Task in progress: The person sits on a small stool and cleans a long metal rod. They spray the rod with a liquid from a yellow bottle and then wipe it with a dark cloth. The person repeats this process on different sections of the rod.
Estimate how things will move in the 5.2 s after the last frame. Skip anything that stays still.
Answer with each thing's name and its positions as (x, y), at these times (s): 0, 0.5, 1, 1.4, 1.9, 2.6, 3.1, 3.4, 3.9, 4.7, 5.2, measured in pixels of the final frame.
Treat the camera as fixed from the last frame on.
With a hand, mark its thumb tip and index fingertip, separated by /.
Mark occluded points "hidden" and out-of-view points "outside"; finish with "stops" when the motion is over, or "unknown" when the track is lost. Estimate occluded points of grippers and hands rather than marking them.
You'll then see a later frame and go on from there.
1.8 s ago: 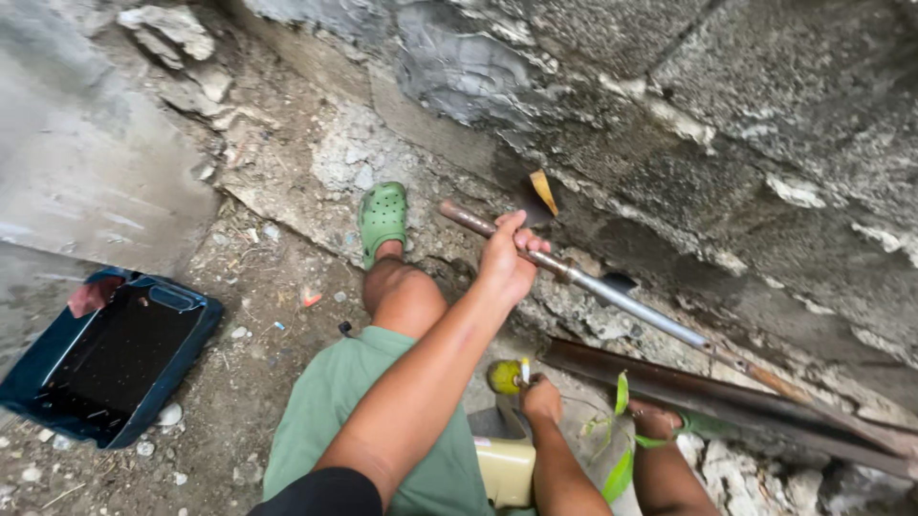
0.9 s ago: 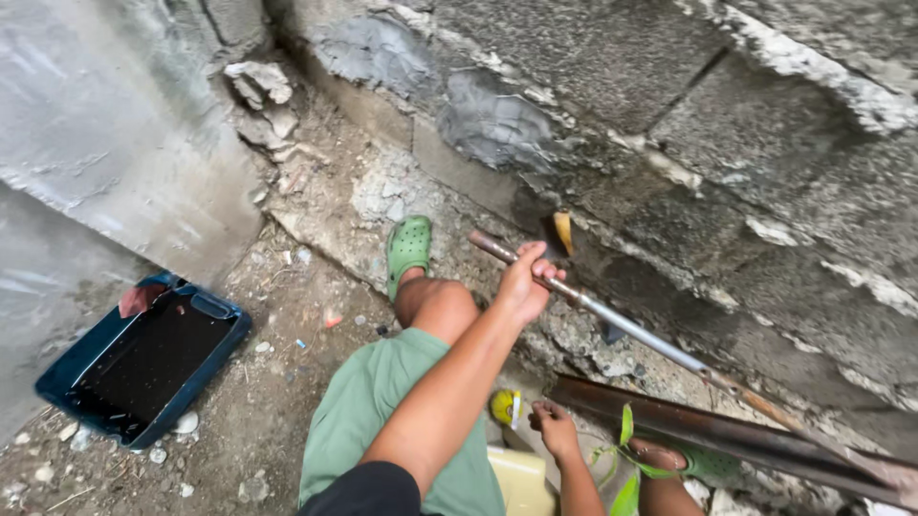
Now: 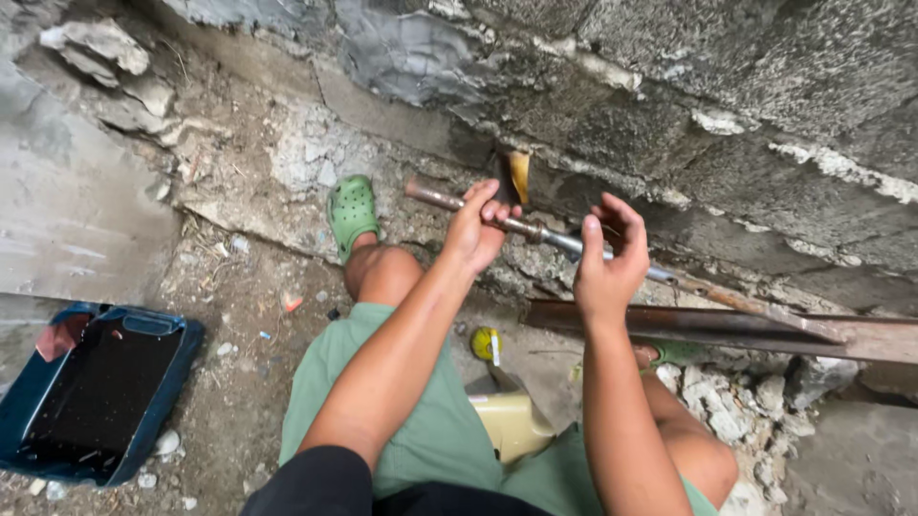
long rusty metal rod: (617, 261) (591, 268) (591, 277) (595, 269) (614, 266) (607, 254) (606, 259) stops
dark sandpaper piece with tan backing: (512, 175) (514, 186) (549, 241) (552, 250) (562, 270) (557, 252) (555, 251) (561, 252) (564, 254) (588, 251) (564, 254)
left hand: (493, 182)/(486, 186) (489, 192)/(487, 193) (481, 196)/(492, 204) (485, 196)/(491, 206) (489, 196)/(497, 204) (492, 190)/(498, 198) (490, 193)/(498, 201) stops
right hand: (591, 218)/(604, 199) (497, 194)/(520, 179) (544, 239)/(553, 227) (543, 246)/(547, 235) (547, 260)/(551, 248) (544, 246)/(547, 230) (538, 250)/(549, 234) (546, 244)/(551, 234) (550, 243)/(554, 235) (614, 238)/(608, 234) (559, 241)/(561, 233)

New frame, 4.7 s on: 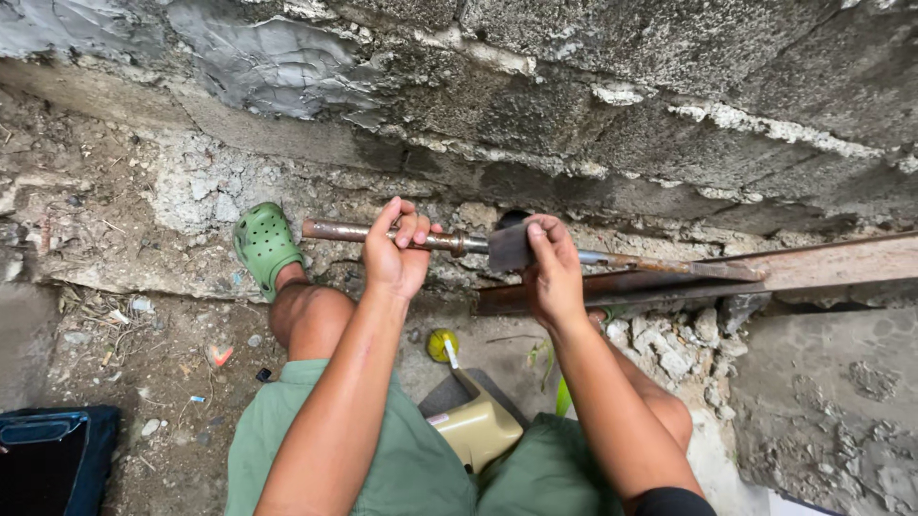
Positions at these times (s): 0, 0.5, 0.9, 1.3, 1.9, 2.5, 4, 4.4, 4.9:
dark sandpaper piece with tan backing: (511, 247) (486, 255) (486, 240) (486, 237) (486, 235) (494, 254) (494, 251) (492, 253) (496, 240)
left hand: (394, 201)/(404, 211) (394, 203)/(403, 213) (393, 204)/(402, 215) (394, 207)/(404, 222) (382, 207)/(403, 234) (383, 211)/(407, 237) (382, 215)/(405, 243) (382, 212)/(405, 240) (393, 214)/(406, 240)
right hand: (535, 227)/(528, 223) (478, 242)/(478, 232) (467, 235)/(484, 211) (471, 229)/(484, 223) (471, 225)/(478, 214) (477, 236)/(502, 213) (476, 234)/(513, 189) (476, 236)/(516, 192) (476, 232)/(523, 188)

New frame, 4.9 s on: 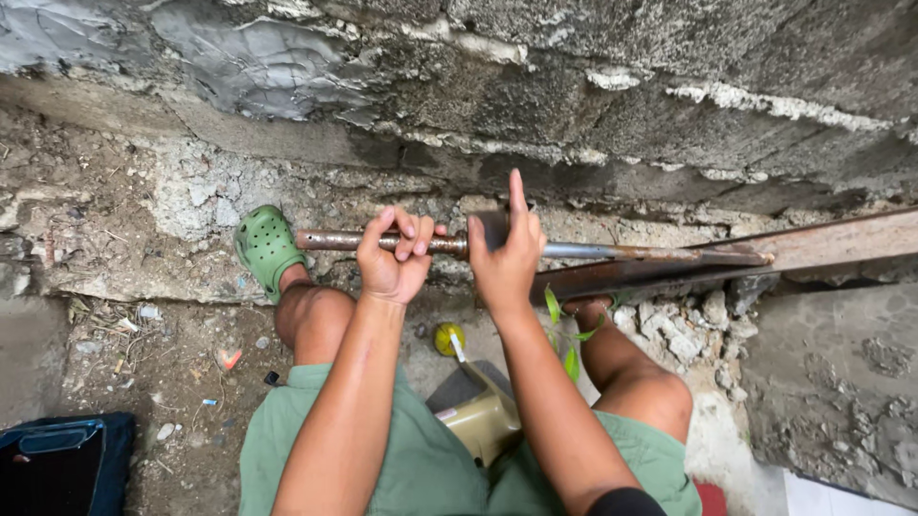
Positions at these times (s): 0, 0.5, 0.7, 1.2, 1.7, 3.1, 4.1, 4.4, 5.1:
dark sandpaper piece with tan backing: (492, 231) (499, 229) (500, 228) (501, 248) (506, 260) (497, 223) (496, 243) (493, 220) (493, 257)
left hand: (387, 210)/(401, 236) (414, 217)/(442, 229) (419, 234)/(443, 237) (422, 236)/(446, 234) (425, 246)/(450, 237) (424, 242)/(447, 236) (423, 236)/(446, 230) (424, 243)/(448, 236) (426, 235)/(445, 231)
right hand: (472, 224)/(517, 177) (482, 218)/(523, 172) (482, 221)/(524, 175) (481, 232)/(537, 188) (487, 242)/(546, 200) (481, 215)/(534, 175) (476, 231)/(527, 185) (478, 217)/(527, 166) (475, 248)/(528, 209)

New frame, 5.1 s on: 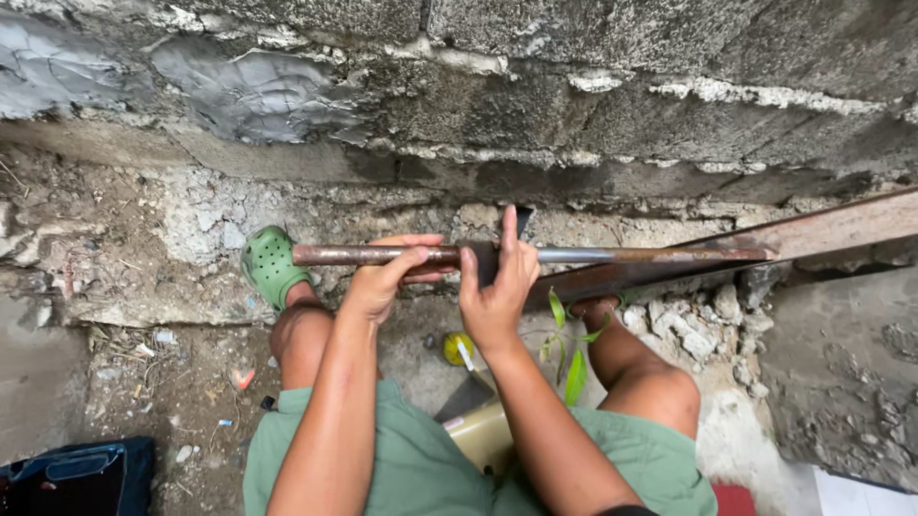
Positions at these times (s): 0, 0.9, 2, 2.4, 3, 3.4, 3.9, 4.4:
dark sandpaper piece with tan backing: (482, 262) (479, 261) (481, 237) (482, 240) (488, 273) (486, 269) (485, 257) (483, 245)
left hand: (418, 245)/(437, 240) (418, 239)/(433, 222) (423, 246)/(437, 227) (425, 251)/(439, 231) (425, 250)/(438, 225) (425, 249)/(438, 225) (426, 255)/(440, 233) (428, 258)/(442, 235)
right hand: (464, 254)/(512, 213) (462, 245)/(513, 207) (464, 231)/(517, 186) (468, 235)/(515, 191) (470, 260)/(515, 218) (467, 253)/(512, 210) (464, 247)/(511, 199) (461, 241)/(517, 191)

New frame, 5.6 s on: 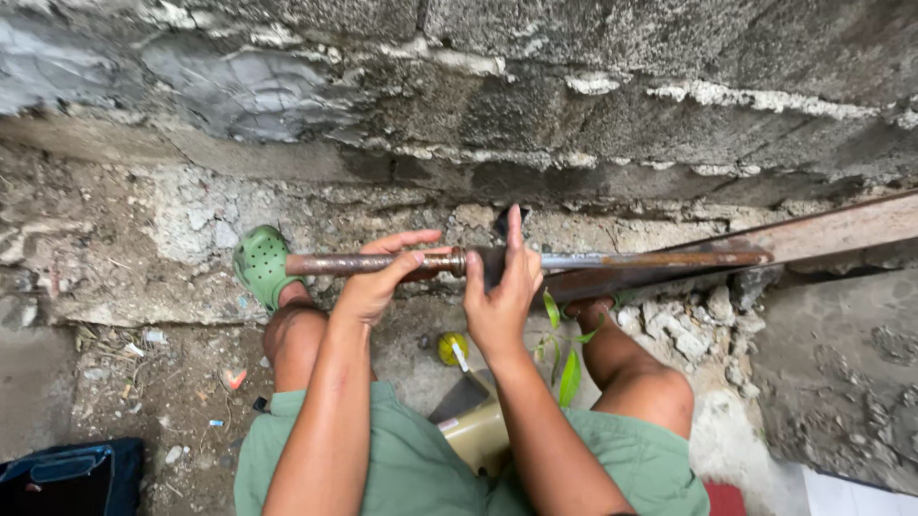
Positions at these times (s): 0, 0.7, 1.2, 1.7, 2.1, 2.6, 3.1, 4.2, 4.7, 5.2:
dark sandpaper piece with tan backing: (489, 267) (487, 269) (472, 275) (481, 279) (484, 284) (481, 286) (487, 279) (524, 262) (457, 283) (454, 271)
left hand: (423, 256)/(438, 237) (422, 251)/(437, 237) (420, 252)/(434, 241) (419, 250)/(433, 240) (417, 254)/(408, 227) (417, 251)/(406, 221) (420, 255)/(407, 216) (227, 238)/(284, 243) (213, 241)/(273, 267) (219, 242)/(273, 271)
right hand: (469, 255)/(519, 209) (485, 276)/(481, 244) (459, 267)/(452, 249) (470, 275)/(460, 255) (475, 277)/(463, 256) (479, 287)/(462, 268) (479, 278)/(466, 254) (515, 244)/(521, 250) (450, 288)/(444, 258) (443, 271)/(432, 248)

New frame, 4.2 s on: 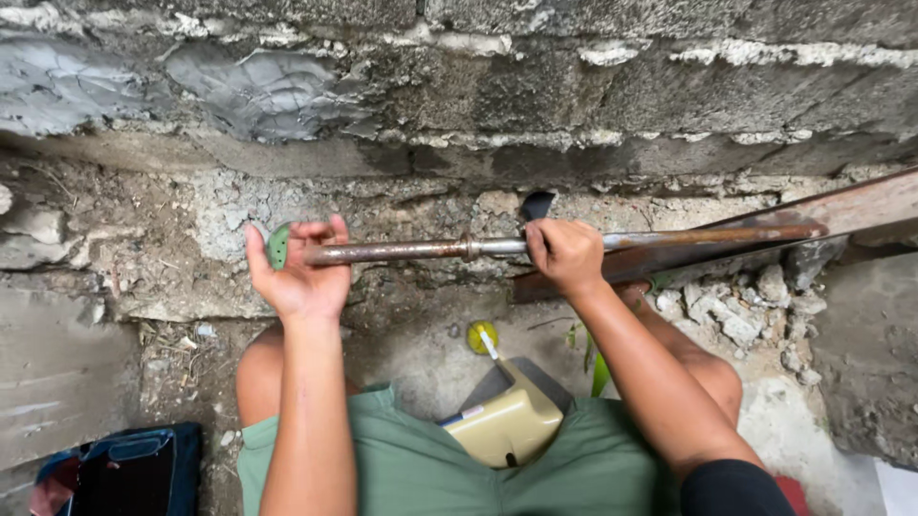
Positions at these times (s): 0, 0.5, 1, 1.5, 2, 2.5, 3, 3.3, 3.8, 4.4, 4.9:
long rusty metal rod: (552, 244) (540, 247) (525, 245) (528, 251) (534, 249) (536, 248) (535, 249) (534, 250) (523, 250) (535, 250) (536, 245)
dark sandpaper piece with tan backing: (538, 244) (468, 268) (464, 256) (455, 250) (461, 249) (470, 257) (463, 258) (457, 254) (446, 247) hidden hidden
left hand: (244, 233)/(298, 236) (233, 238)/(289, 260) (239, 238)/(290, 263) (250, 237)/(292, 269) (253, 234)/(292, 266) (253, 232)/(292, 266) (254, 234)/(293, 267) (256, 233)/(293, 268) (256, 230)/(292, 265) (253, 235)/(293, 269) (249, 229)/(292, 259)
right hand: (528, 225)/(535, 232) (461, 273)/(452, 243) (453, 257)/(440, 233) (451, 250)/(443, 233) (458, 249)/(448, 228) (455, 255)/(444, 233) (453, 262)/(439, 237) (446, 252)/(436, 232) (438, 247)/(427, 227) (538, 247)/(534, 232) (462, 256)/(453, 230)

